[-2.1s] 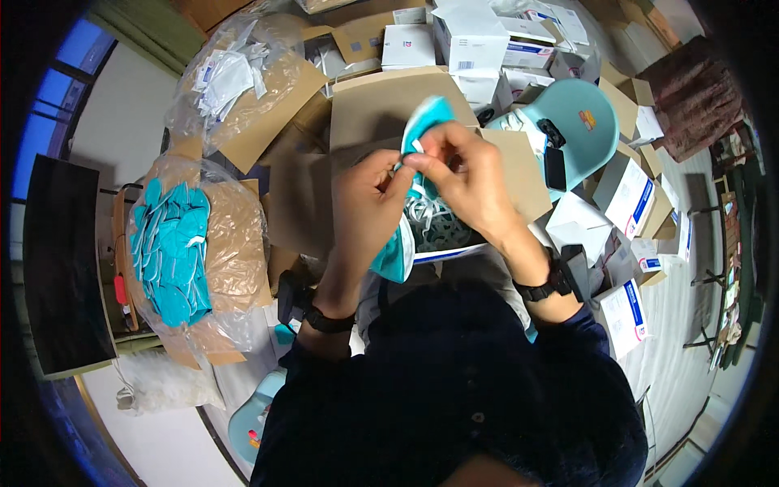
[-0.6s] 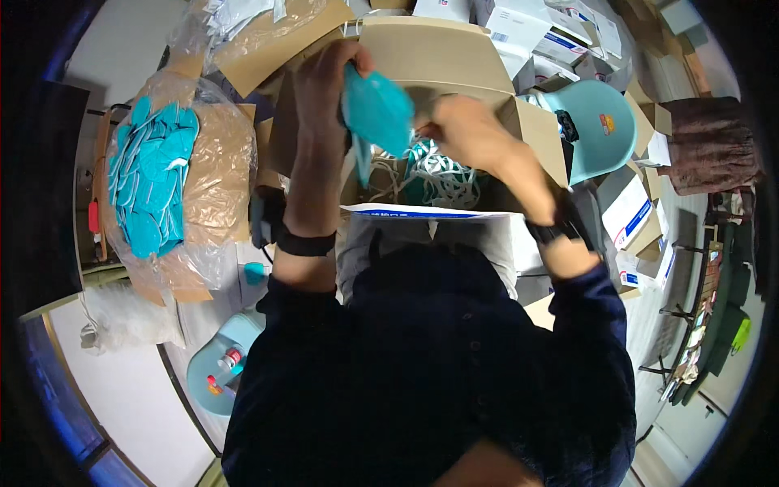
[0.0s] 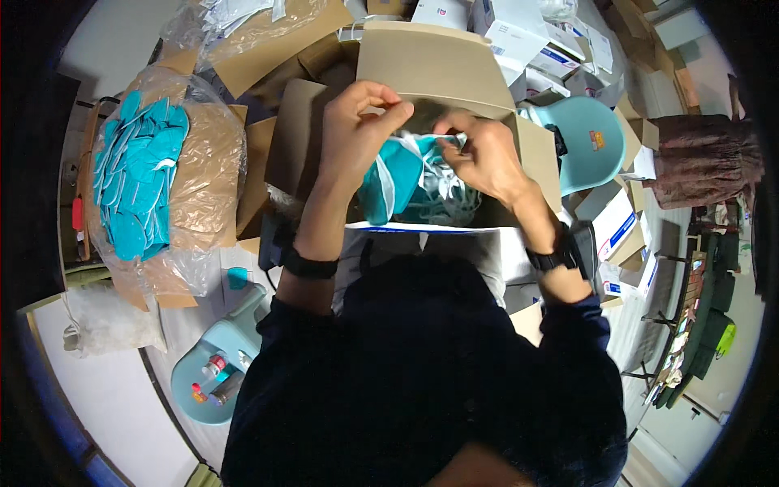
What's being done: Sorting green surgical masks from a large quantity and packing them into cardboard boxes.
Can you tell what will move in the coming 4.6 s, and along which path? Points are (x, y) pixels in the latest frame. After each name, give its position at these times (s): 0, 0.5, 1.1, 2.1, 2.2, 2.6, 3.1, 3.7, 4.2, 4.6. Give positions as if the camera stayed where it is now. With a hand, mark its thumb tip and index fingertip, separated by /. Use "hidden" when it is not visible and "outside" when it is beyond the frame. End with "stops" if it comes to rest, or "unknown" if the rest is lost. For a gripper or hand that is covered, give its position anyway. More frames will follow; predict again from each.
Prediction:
small stack of teal masks: (389, 180) (409, 189) (437, 173) (395, 195) (395, 183) (439, 185) (396, 172) (398, 223) (430, 211) (404, 196)
teal mask: (428, 149) (442, 126) (463, 98) (416, 116) (416, 85) (452, 80) (383, 70) (478, 136) (466, 115) (428, 90)
left hand: (408, 106)/(399, 103) (412, 118)/(425, 105) (441, 97)/(433, 74) (389, 116)/(382, 120) (378, 96)/(373, 99) (423, 101)/(417, 97) (372, 94)/(366, 87) (442, 142)/(431, 118) (443, 131)/(440, 125) (390, 111)/(387, 108)
right hand: (446, 149)/(442, 139) (479, 147)/(472, 123) (483, 138)/(488, 139) (552, 108)/(548, 107) (533, 115)/(532, 105) (444, 131)/(431, 129) (528, 170)/(526, 193) (506, 110)/(501, 113) (456, 139)/(467, 136) (493, 126)/(498, 114)

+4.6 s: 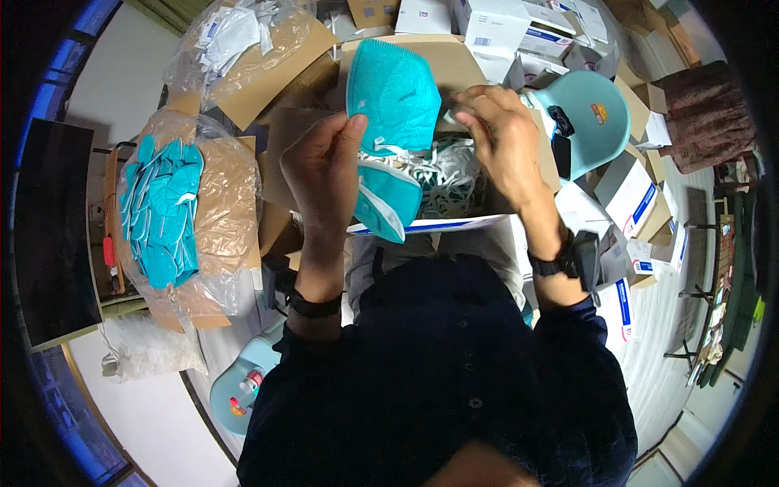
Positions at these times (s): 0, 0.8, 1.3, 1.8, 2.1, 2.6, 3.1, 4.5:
small stack of teal masks: (387, 200) (349, 139) (376, 168) (401, 196) (378, 167) (414, 205) (416, 202) (386, 207)
teal mask: (392, 97) (357, 69) hidden hidden hidden hidden hidden hidden
teal mask: hidden (418, 186) (433, 143) (443, 139) (390, 95) (435, 101) (436, 120) (440, 125)
left hand: (360, 124)/(359, 122) (276, 60)/(293, 54) (368, 99)/(366, 112) (421, 136)/(413, 112) (372, 100)/(369, 93) (440, 143)/(418, 104) (414, 137)/(407, 142) (396, 138)/(383, 116)
right hand: (468, 118)/(470, 105) (458, 159)/(448, 148) (466, 130)/(450, 119) (459, 127)/(446, 115) (468, 132)/(460, 103) (445, 118)/(445, 120) (484, 102)/(486, 108) (460, 117)/(462, 102)

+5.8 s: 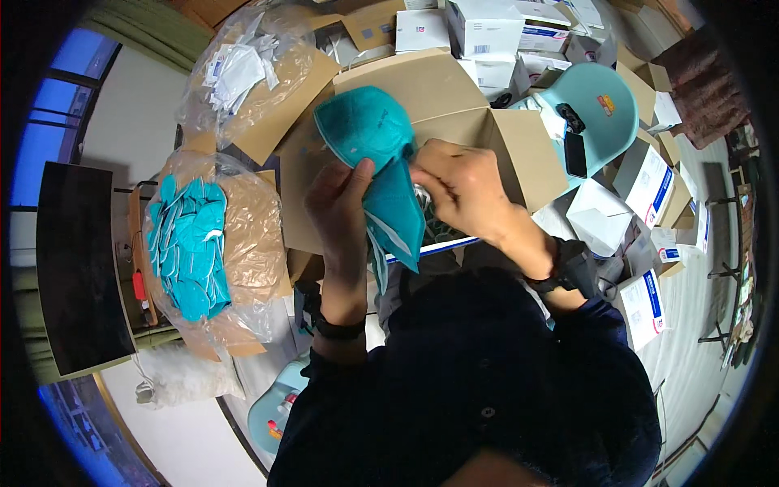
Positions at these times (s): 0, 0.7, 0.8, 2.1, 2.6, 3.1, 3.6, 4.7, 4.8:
small stack of teal masks: (394, 217) (373, 238) (374, 237) (148, 212) hidden hidden hidden hidden hidden
teal mask: (365, 125) (405, 126) (414, 122) hidden hidden hidden hidden hidden hidden
bunch of teal masks with white straps: hidden hidden hidden (434, 208) (434, 208) (452, 196) (430, 186) (448, 179) (453, 180)
open cardboard box: (420, 173) (420, 173) (420, 173) (414, 183) (423, 185) (427, 189) (419, 188) stops
left hand: (368, 161)/(368, 162) (361, 146)/(380, 140) (350, 144)/(376, 139) (133, 219)/(151, 207) (429, 136)/(427, 134) (437, 193)/(438, 173) (416, 209)/(411, 178) (429, 177)/(418, 151) (422, 182)/(415, 157)
right hand: (416, 176)/(422, 169) (434, 149)/(428, 129) (438, 151)/(430, 132) (441, 178)/(439, 169) (452, 243)/(459, 236) (463, 257)/(468, 246) (479, 200)/(476, 160) (483, 164)/(487, 166) (495, 154)/(496, 158)

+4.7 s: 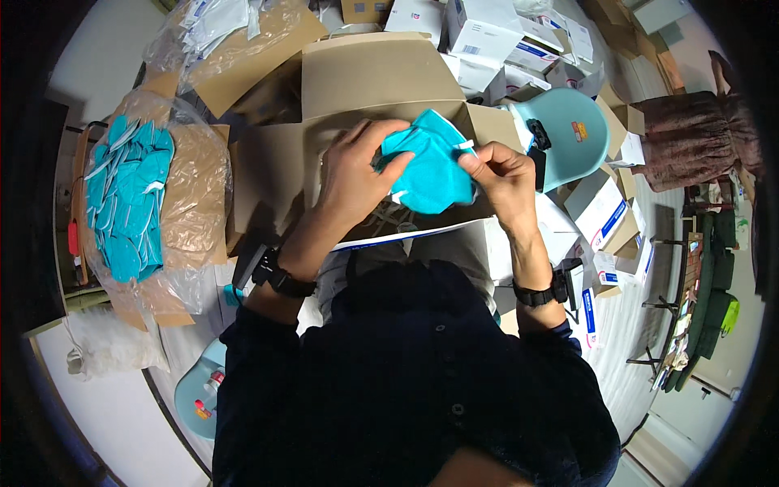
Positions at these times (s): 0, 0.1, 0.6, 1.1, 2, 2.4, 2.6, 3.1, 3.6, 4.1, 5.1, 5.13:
bunch of teal masks with white straps: (428, 164) (433, 166) (430, 168) (425, 143) (418, 136) (406, 142) (403, 142) (373, 103) (370, 124) (371, 117) (418, 167) (420, 168)
left hand: (407, 158)/(403, 129) (397, 162)/(397, 135) (383, 163)/(386, 139) (389, 143)/(393, 124) (414, 128)/(417, 121) (418, 139)/(416, 133) (398, 139)/(393, 126) (398, 136)/(387, 110) (378, 146)/(358, 114) (363, 122)/(320, 65) (408, 152)/(395, 159) (408, 152)/(395, 161)
right hand: (465, 157)/(467, 160) (479, 151)/(478, 154) (494, 133)/(494, 122) (502, 127)/(496, 110) (454, 127)/(469, 104) (426, 144)/(435, 144) (479, 105)/(485, 113) (397, 153)/(409, 143) (489, 103)/(492, 106) (425, 141)/(423, 136) (421, 123)/(426, 132) (424, 117)/(430, 126)

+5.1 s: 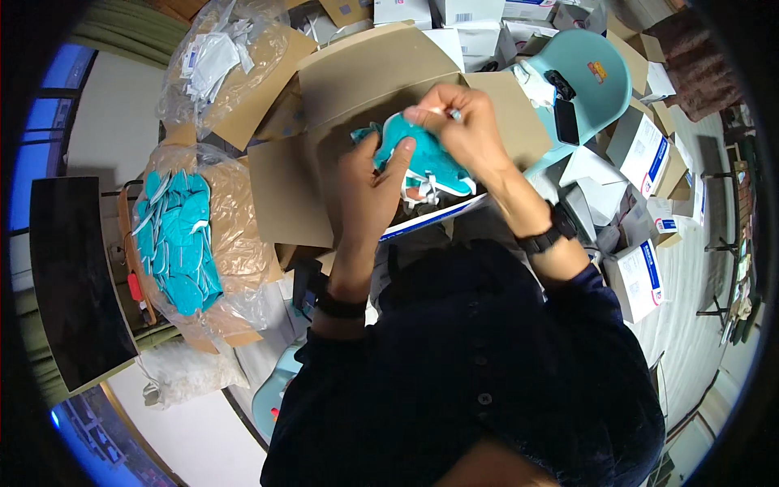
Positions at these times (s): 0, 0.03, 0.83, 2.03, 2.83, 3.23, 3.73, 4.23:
bunch of teal masks with white straps: (420, 152) (422, 153) (365, 118) (379, 101) (322, 104) (391, 98) (387, 98) (364, 115)
left hand: (406, 141)/(399, 150) (405, 141)/(398, 152) (372, 132)/(345, 110) (392, 124)/(390, 124) (273, 118)/(292, 108) (309, 125)/(313, 128) (316, 126)/(340, 113) (364, 123)/(351, 119)
right hand: (411, 108)/(421, 115) (413, 101)/(423, 107) (388, 139)/(408, 126) (388, 150)/(403, 132) (425, 184)/(417, 151) (458, 74)/(448, 76) (446, 87)/(432, 90) (416, 131)/(430, 116)

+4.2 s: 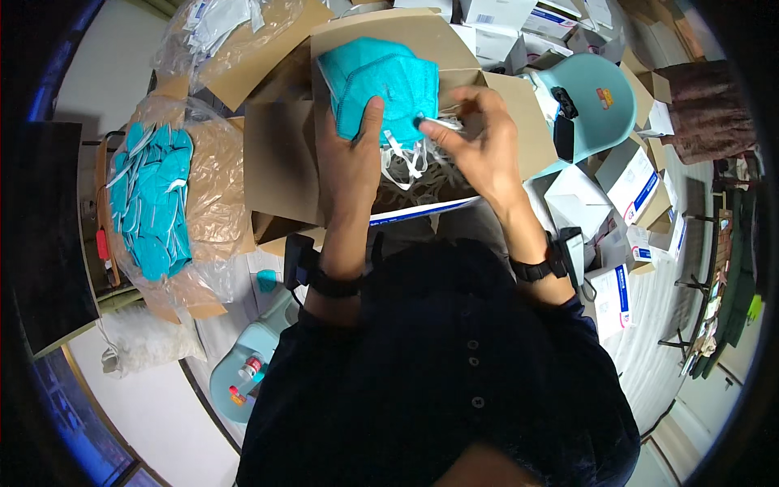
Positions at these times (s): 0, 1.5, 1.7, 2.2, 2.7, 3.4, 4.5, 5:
bunch of teal masks with white straps: (383, 91) (370, 100) (373, 109) (408, 129) (438, 159) (433, 134) (393, 182) (417, 146)
left hand: (382, 99)/(367, 93) (347, 107)/(340, 101) (345, 110)/(346, 104) (405, 129)/(396, 135) (437, 167)/(431, 169) (393, 125)/(395, 129) (402, 130)/(372, 150) (423, 104)/(403, 107)
right hand: (434, 118)/(450, 107) (462, 95)/(470, 92) (488, 83)/(495, 82) (423, 117)/(413, 96) (425, 68)/(430, 68) (459, 120)/(459, 114) (532, 98)/(515, 79) (473, 84)/(474, 91)

